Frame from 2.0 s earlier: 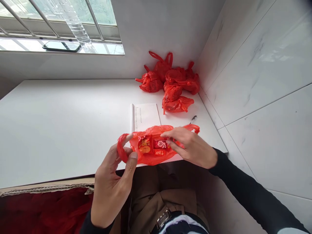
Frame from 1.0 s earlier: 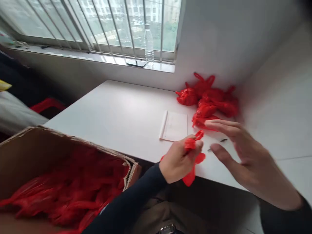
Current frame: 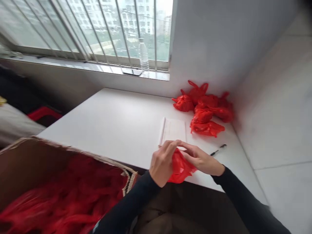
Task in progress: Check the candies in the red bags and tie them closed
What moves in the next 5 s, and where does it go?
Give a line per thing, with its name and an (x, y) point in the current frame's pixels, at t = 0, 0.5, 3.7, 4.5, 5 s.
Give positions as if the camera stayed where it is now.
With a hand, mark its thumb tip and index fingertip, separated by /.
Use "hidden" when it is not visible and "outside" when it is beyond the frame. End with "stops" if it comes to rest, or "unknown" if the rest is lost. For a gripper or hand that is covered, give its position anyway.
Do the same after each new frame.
red plastic candy bag: (208, 129) (208, 129) (191, 134) (190, 154) (196, 152)
left hand: (177, 154)/(184, 144) (176, 159)/(181, 150) (169, 143)/(171, 133) (178, 149)/(176, 151) (177, 147)/(177, 148)
right hand: (181, 151)/(173, 150) (180, 159)/(174, 156) (208, 131)/(203, 131) (206, 154)/(203, 153) (218, 151)/(214, 159)

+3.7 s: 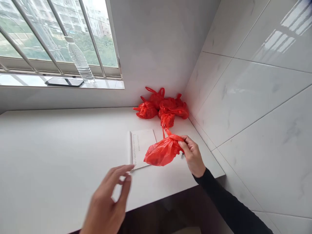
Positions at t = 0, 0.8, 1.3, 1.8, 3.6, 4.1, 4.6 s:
red plastic candy bag: (163, 151) (165, 175) (170, 173) (170, 182) (174, 188) stops
left hand: (141, 176)/(141, 160) (154, 174)/(153, 177) (152, 176)/(153, 176) (157, 187)/(148, 200) unknown
right hand: (178, 141)/(173, 142) (182, 164)/(180, 164) (191, 157)/(191, 166) (182, 168)/(184, 170) (202, 178)/(200, 171) (202, 178)/(200, 171) (206, 180)/(205, 176)

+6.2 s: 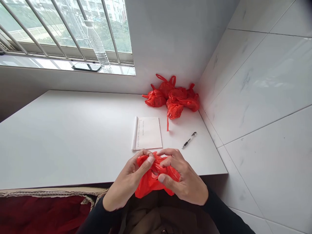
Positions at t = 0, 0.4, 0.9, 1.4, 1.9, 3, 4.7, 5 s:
red plastic candy bag: (154, 176) (148, 177) (158, 178) (159, 177) (155, 168) (132, 142) hidden hidden
black and clear pen: (189, 140) (189, 140) (189, 140) (189, 140) (189, 140) hidden (182, 139) (175, 140)
empty cardboard box: hidden hidden hidden hidden hidden outside (66, 205) (66, 205)
left hand: (155, 158)/(154, 165) (154, 161)/(154, 161) (137, 168)/(155, 156) (145, 164)/(154, 149) (142, 174)/(146, 157) outside/(55, 230) unknown
right hand: (159, 179)/(160, 172) (160, 181)/(157, 180) (159, 154)/(152, 155) (160, 150)/(160, 154) (172, 146)/(171, 149) unknown

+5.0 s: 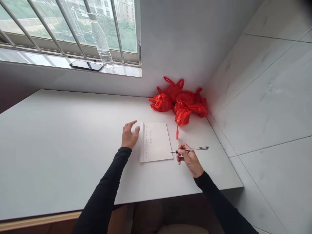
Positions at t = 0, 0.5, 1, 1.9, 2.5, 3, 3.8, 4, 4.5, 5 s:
black and clear pen: (190, 150) (170, 137) (165, 138) (165, 139) (165, 138) (165, 138) (166, 138) (166, 138) (167, 136) (193, 141)
left hand: (139, 127)/(137, 123) (141, 126)/(144, 125) (142, 126)/(145, 125) (143, 126)/(146, 125) (143, 126)/(145, 125) (142, 126)/(145, 125) (142, 126)/(145, 125) (143, 126)/(145, 125) (142, 126)/(145, 125) (131, 124)/(134, 122)
right hand: (178, 150)/(179, 151) (160, 141)/(159, 140) (156, 145)/(154, 143) (156, 145)/(155, 145) (156, 145)/(154, 145) (157, 146)/(155, 145) (157, 145)/(155, 145) (157, 146)/(155, 145) (158, 142)/(159, 145) (187, 145)/(197, 154)

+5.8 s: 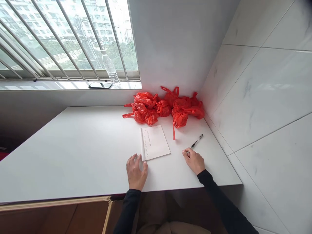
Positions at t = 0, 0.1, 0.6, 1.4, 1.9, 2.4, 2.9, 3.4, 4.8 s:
red plastic candy bag: (145, 99) (145, 99) (145, 99) (145, 99) (141, 99) (152, 104) (173, 170) (175, 174) (165, 172)
left hand: (144, 162)/(142, 155) (144, 162)/(142, 155) (146, 160)/(142, 155) (143, 162)/(141, 155) (139, 162)/(140, 154) (141, 161)/(143, 155) (151, 170)/(153, 163) (165, 178)/(168, 170) (147, 168)/(148, 166)
right hand: (184, 151)/(185, 156) (185, 151)/(185, 156) (186, 152)/(186, 156) (180, 145)/(180, 150) (146, 103)/(147, 98) (166, 100)/(165, 100) (187, 189)/(185, 191) (178, 167)/(177, 159) (188, 158)/(188, 162)

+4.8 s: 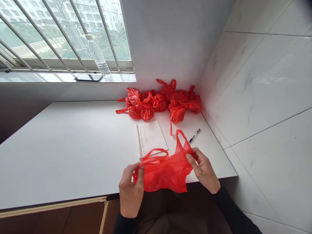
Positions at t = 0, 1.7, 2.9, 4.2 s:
red plastic candy bag: (163, 172) (167, 176) (163, 176) (167, 177)
left hand: (144, 167)/(145, 165) (147, 178)/(140, 160) (149, 187)/(143, 166) (146, 182)/(143, 163)

